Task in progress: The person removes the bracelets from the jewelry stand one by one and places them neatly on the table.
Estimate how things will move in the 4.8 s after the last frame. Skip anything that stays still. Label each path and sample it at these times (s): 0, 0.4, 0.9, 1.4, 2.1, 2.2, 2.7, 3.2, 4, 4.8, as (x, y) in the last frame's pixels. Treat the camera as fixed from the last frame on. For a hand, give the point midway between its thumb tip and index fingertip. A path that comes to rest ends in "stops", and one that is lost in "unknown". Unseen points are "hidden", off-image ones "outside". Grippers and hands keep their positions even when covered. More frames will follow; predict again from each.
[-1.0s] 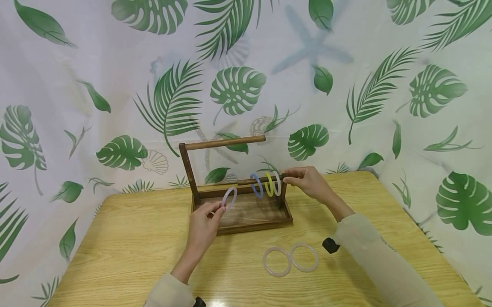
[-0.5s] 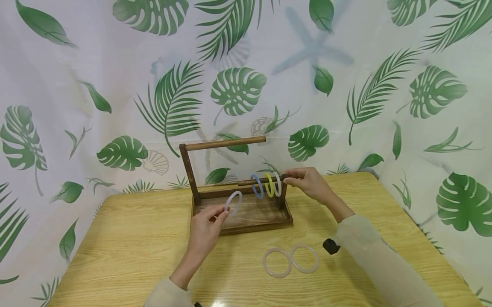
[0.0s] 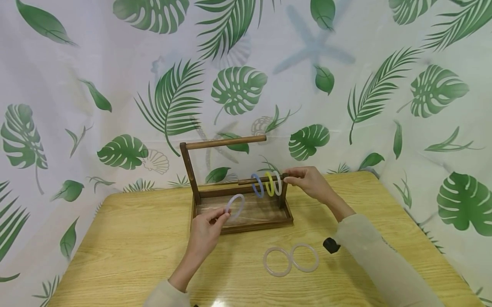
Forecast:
lavender bracelet: (235, 208) (237, 212) (247, 228) (249, 245) (249, 256) (249, 257) (249, 263) stops
left hand: (240, 208) (242, 211) (250, 225) (252, 239) (252, 248) (251, 249) (248, 254) (248, 256) (247, 256) (246, 245)

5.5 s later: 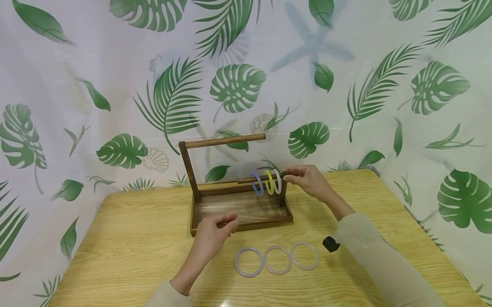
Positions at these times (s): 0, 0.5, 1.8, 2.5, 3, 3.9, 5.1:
left hand: (247, 213) (254, 200) (265, 185) (269, 185) (270, 185) (266, 187) (260, 187)

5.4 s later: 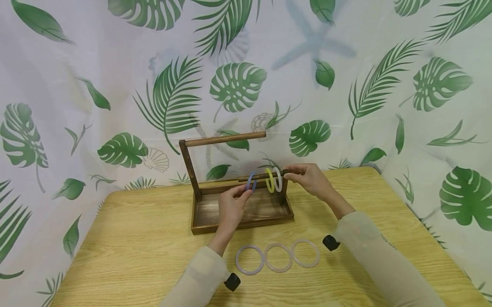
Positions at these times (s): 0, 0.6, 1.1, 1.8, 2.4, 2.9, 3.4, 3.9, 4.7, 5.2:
blue bracelet: (251, 184) (248, 186) (244, 187) (239, 188) (234, 189) (229, 190) (225, 194) (224, 200) (223, 215) (222, 225)
left hand: (259, 186) (255, 185) (250, 186) (245, 185) (239, 186) (234, 188) (232, 191) (229, 197) (228, 210) (227, 220)

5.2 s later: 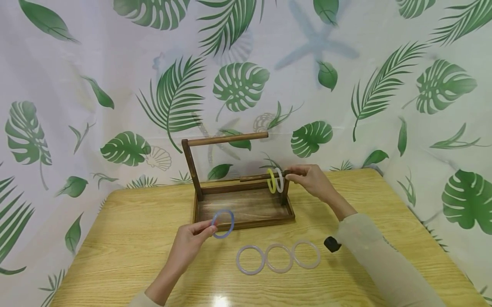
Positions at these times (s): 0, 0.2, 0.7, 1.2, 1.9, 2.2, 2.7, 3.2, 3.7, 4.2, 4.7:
blue bracelet: (223, 224) (223, 228) (220, 239) (220, 245) (220, 254) (220, 257) (220, 258) stops
left hand: (228, 219) (228, 223) (225, 231) (225, 237) (225, 245) (224, 246) (224, 247) (222, 249) stops

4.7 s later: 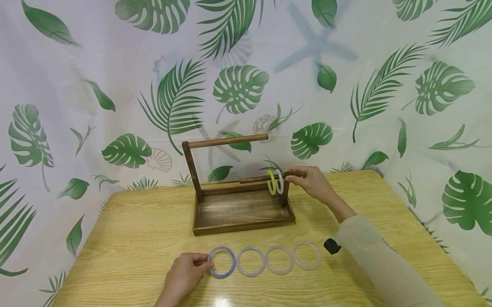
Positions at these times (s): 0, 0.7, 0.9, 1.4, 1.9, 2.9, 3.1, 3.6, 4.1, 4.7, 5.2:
left hand: (223, 253) (223, 252) (224, 252) (223, 248) (227, 236) (240, 212) (243, 208) (251, 201) (256, 196) (265, 189) (272, 188)

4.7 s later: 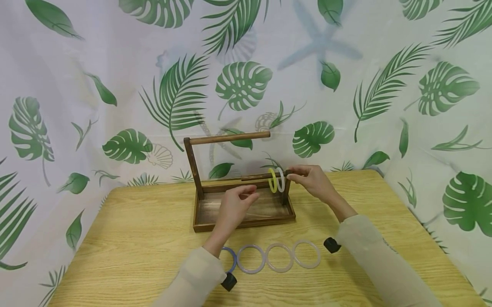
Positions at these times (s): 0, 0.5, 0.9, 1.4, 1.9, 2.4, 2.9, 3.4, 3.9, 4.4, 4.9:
yellow bracelet: (273, 180) (273, 180) (273, 180) (273, 180) (274, 180) (274, 180) (274, 180) (272, 180) (269, 180) (265, 180) (260, 183)
left hand: (266, 187) (273, 187) (277, 184) (279, 183) (282, 182) (285, 182) (284, 183) (280, 183) (276, 183) (271, 183) (265, 184)

